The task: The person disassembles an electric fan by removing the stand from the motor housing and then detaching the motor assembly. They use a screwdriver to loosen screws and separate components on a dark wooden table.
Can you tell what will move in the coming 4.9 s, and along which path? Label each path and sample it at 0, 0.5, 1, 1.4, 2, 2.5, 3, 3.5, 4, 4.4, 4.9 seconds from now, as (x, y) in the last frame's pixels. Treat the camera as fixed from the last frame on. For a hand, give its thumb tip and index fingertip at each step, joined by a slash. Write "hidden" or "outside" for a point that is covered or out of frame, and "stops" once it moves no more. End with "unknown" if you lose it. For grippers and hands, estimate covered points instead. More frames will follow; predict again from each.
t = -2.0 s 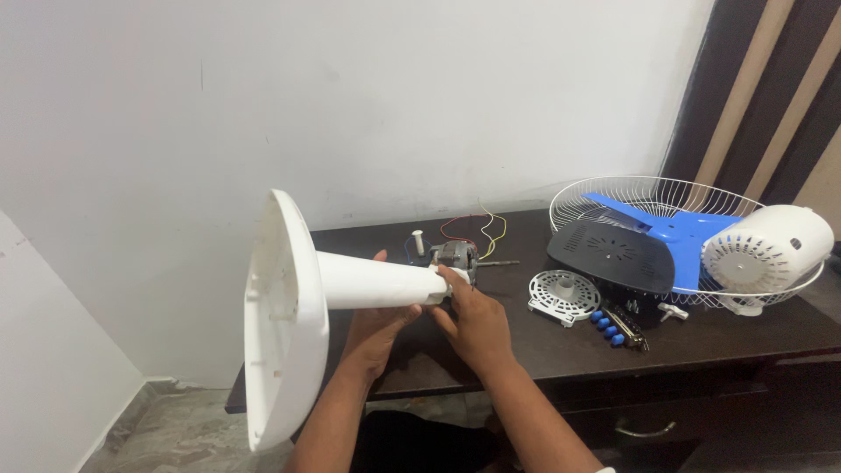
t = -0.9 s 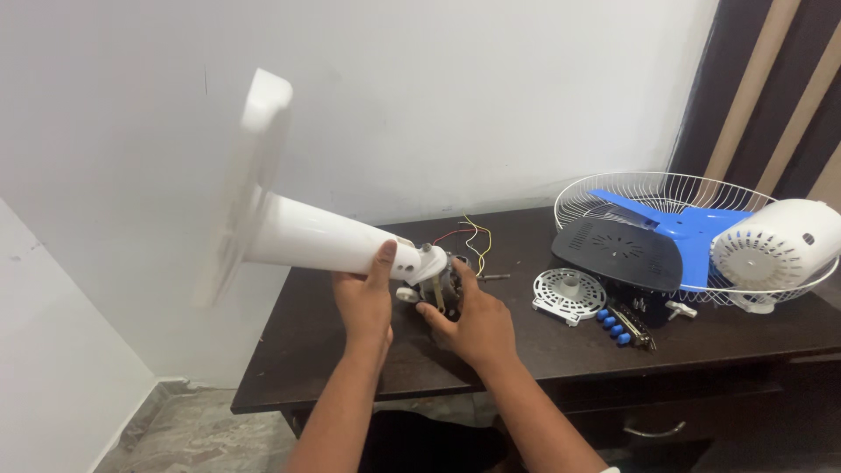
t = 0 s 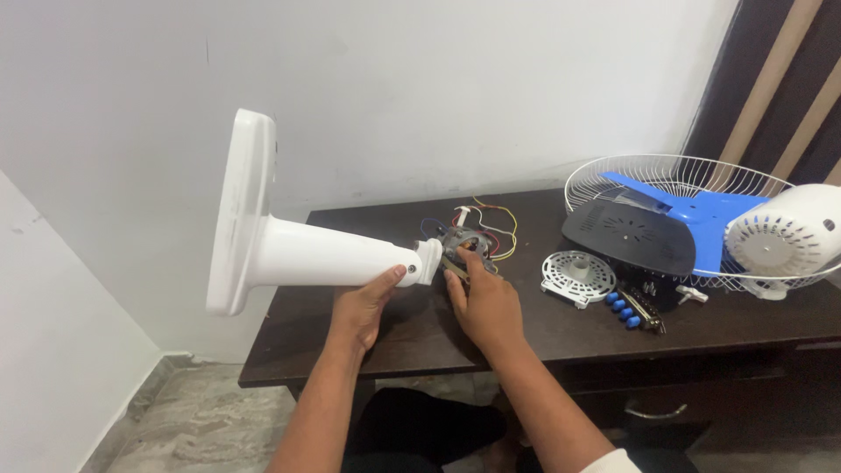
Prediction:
white plastic fan stand with base: (282, 250) (297, 256) (293, 259) (293, 257) (307, 257) (307, 258) (309, 256) (311, 257) (311, 256) (336, 254) (324, 247)
small blue screwdriver: hidden hidden hidden (421, 278) (435, 292) (426, 308) (436, 298) (436, 296) (433, 296) (433, 303) (439, 296)
left hand: (400, 269)/(389, 252) (402, 280)/(394, 264) (400, 279)/(398, 268) (400, 279)/(399, 269) (411, 286)/(400, 269) (412, 290)/(402, 271) (413, 288)/(403, 269) (414, 290)/(403, 271) (415, 292)/(406, 274) (419, 302)/(410, 279) (421, 293)/(410, 277)
right hand: (447, 274)/(460, 249) (458, 291)/(463, 241) (452, 282)/(480, 229) (431, 292)/(433, 288) (447, 300)/(442, 296) (437, 314)/(431, 324) (444, 298)/(436, 309) (448, 296)/(437, 307) (438, 306)/(440, 305) (436, 307)/(441, 300) (449, 291)/(451, 307)

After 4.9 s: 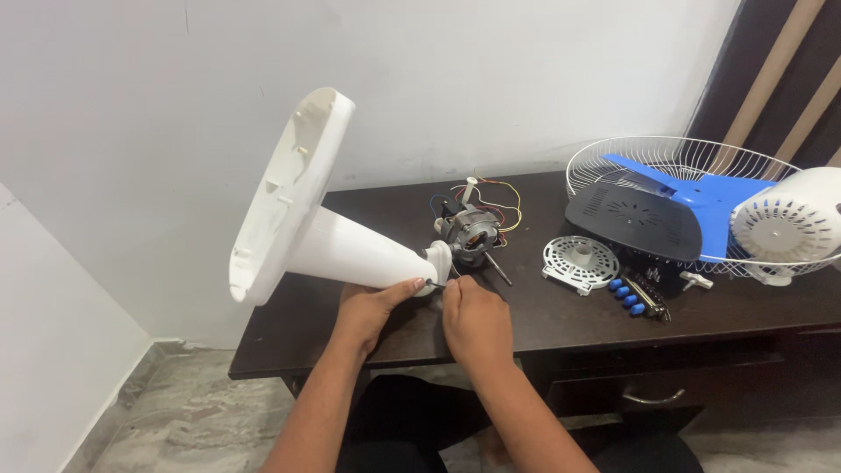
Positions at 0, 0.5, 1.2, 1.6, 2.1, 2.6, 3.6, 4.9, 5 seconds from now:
left hand: (421, 284)/(409, 267) (419, 282)/(408, 265) (417, 283)/(405, 263) (415, 279)/(409, 265) (415, 278)/(412, 267) (400, 263)/(404, 259) stops
right hand: (450, 281)/(452, 297) (441, 288)/(443, 282) (454, 280)/(449, 287) (435, 300)/(435, 289) (434, 298)/(435, 291) (444, 301)/(448, 289) (428, 311)/(432, 303) (417, 315)/(407, 298) (417, 316)/(405, 296)

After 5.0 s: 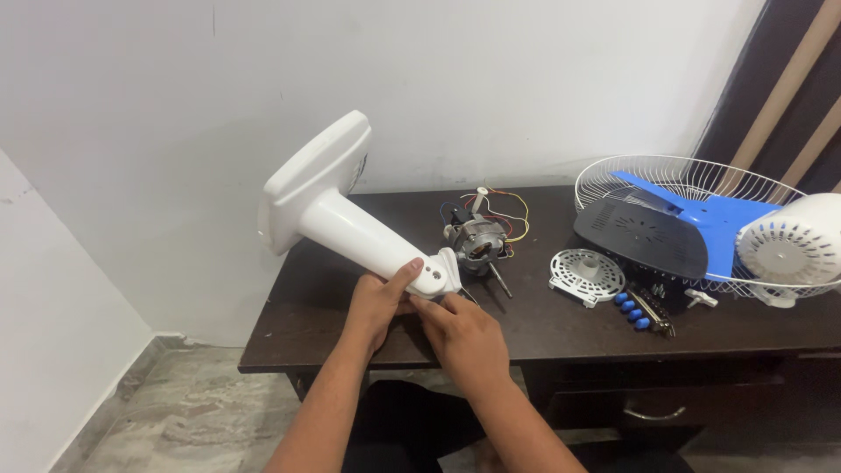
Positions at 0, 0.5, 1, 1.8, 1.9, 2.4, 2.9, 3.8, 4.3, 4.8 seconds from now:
white plastic fan stand with base: (334, 221) (338, 219) (343, 217) (350, 214) (347, 217) stops
speed switch with blue buttons: (643, 309) (643, 309) (643, 309) (643, 309) (643, 309) (643, 309) (664, 292) (649, 296) (551, 290) (528, 308)
right hand: (425, 319)/(414, 298) (424, 316)/(415, 302) (427, 308)/(418, 296) (423, 306)/(424, 298) (422, 312)/(421, 301) (666, 286)/(672, 280) (679, 301)/(685, 297) (642, 305)/(659, 305) (552, 302)/(567, 291) (528, 334)/(540, 307)

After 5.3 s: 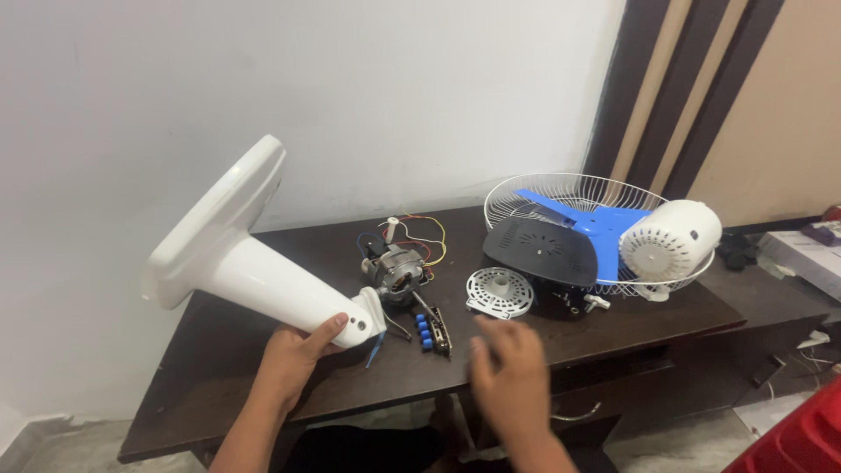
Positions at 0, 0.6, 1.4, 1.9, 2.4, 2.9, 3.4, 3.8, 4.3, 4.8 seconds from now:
white plastic fan stand with base: (244, 269) (248, 263) (219, 287) (225, 290) (223, 291) (244, 288) (238, 281) (245, 282) (258, 291) (255, 292)
left hand: (340, 319)/(343, 317) (341, 319)/(339, 309) (332, 318)/(318, 283) (346, 317)/(340, 292) (347, 321)/(345, 299) (351, 320)/(345, 296) (348, 321)/(343, 302) (351, 321)/(344, 301) (352, 325)/(343, 293) (352, 328)/(344, 301)
right hand: (477, 345)/(482, 321) (454, 338)/(456, 325) (342, 331)/(349, 309) (352, 329)/(352, 303) (359, 323)/(360, 311) (349, 334)/(364, 315) (348, 328)/(359, 315) (348, 331)/(363, 315) (352, 330)/(365, 321) (366, 322)/(366, 316)

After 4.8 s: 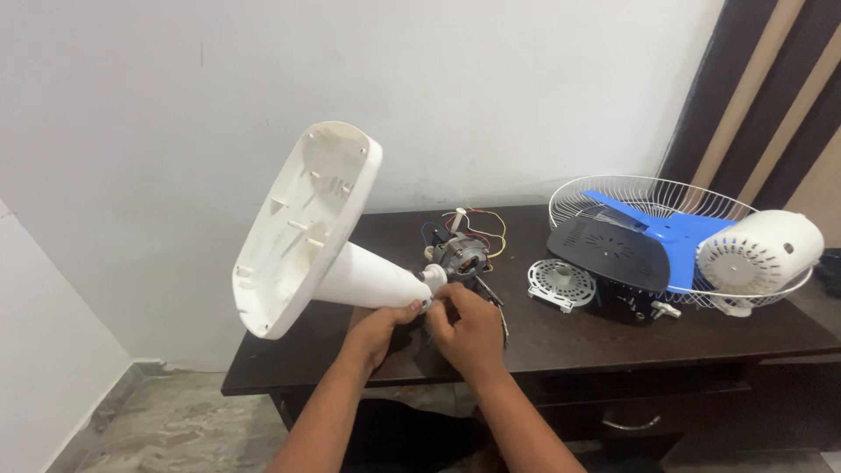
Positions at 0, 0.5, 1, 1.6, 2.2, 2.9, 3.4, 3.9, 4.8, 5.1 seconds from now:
white plastic fan stand with base: (334, 264) (335, 264) (333, 260) (297, 263) (300, 211) (342, 201) (349, 202) (352, 204) (361, 196) (361, 196)
speed switch with blue buttons: (502, 325) (502, 325) (502, 325) hidden hidden hidden hidden hidden hidden (484, 308)
long silver bolt: (427, 306) (548, 311) (549, 314) stops
left hand: (419, 306)/(412, 281) (419, 310)/(411, 279) (417, 308)/(409, 284) (401, 298)/(396, 284) (360, 278)/(326, 271) (356, 259)/(349, 253) (359, 262)/(332, 251) (353, 256)/(338, 248) (456, 299)/(418, 266) (441, 288)/(423, 262)
right hand: (436, 302)/(436, 296) (556, 318)/(555, 320) (516, 330)/(498, 323) (450, 313)/(445, 281) (451, 316)/(452, 306) (451, 318)/(450, 306) (452, 319)/(452, 310) (452, 317)/(452, 305) (478, 312)/(483, 282) (470, 311)/(475, 288)

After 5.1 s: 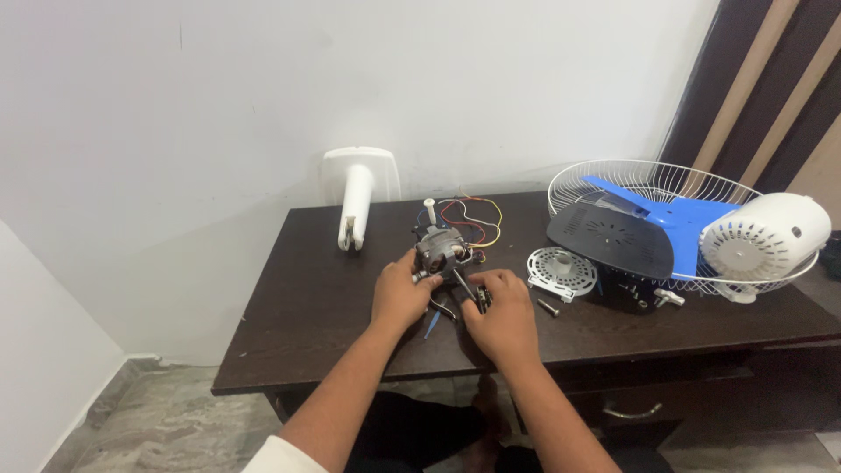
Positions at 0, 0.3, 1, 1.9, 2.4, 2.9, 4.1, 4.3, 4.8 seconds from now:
metal fan motor with wires: (443, 250) (439, 252) (428, 247) (441, 251) (444, 254) (436, 228) (415, 274) (418, 293) (414, 273)
small blue screwdriver: (431, 325) (431, 325) (435, 324) (456, 349) (488, 245) (461, 224) (440, 253) (441, 266) (441, 244)
speed switch with blue buttons: (482, 298) (485, 301) (509, 292) stops
left hand: (439, 280)/(420, 254) (435, 281)/(418, 259) (422, 269)/(411, 246) (432, 278)/(415, 246) (433, 288)/(414, 246) (417, 269)/(400, 218) (406, 283)/(373, 262) (402, 257)/(381, 254) (419, 272)/(394, 233)
right hand: (468, 302)/(473, 278) (479, 306)/(481, 282) (435, 357)/(435, 334) (468, 345)/(474, 340) (494, 265)/(493, 272) (467, 249)/(470, 257) (451, 261)/(447, 264) (453, 278)/(448, 282) (457, 255)/(448, 255)

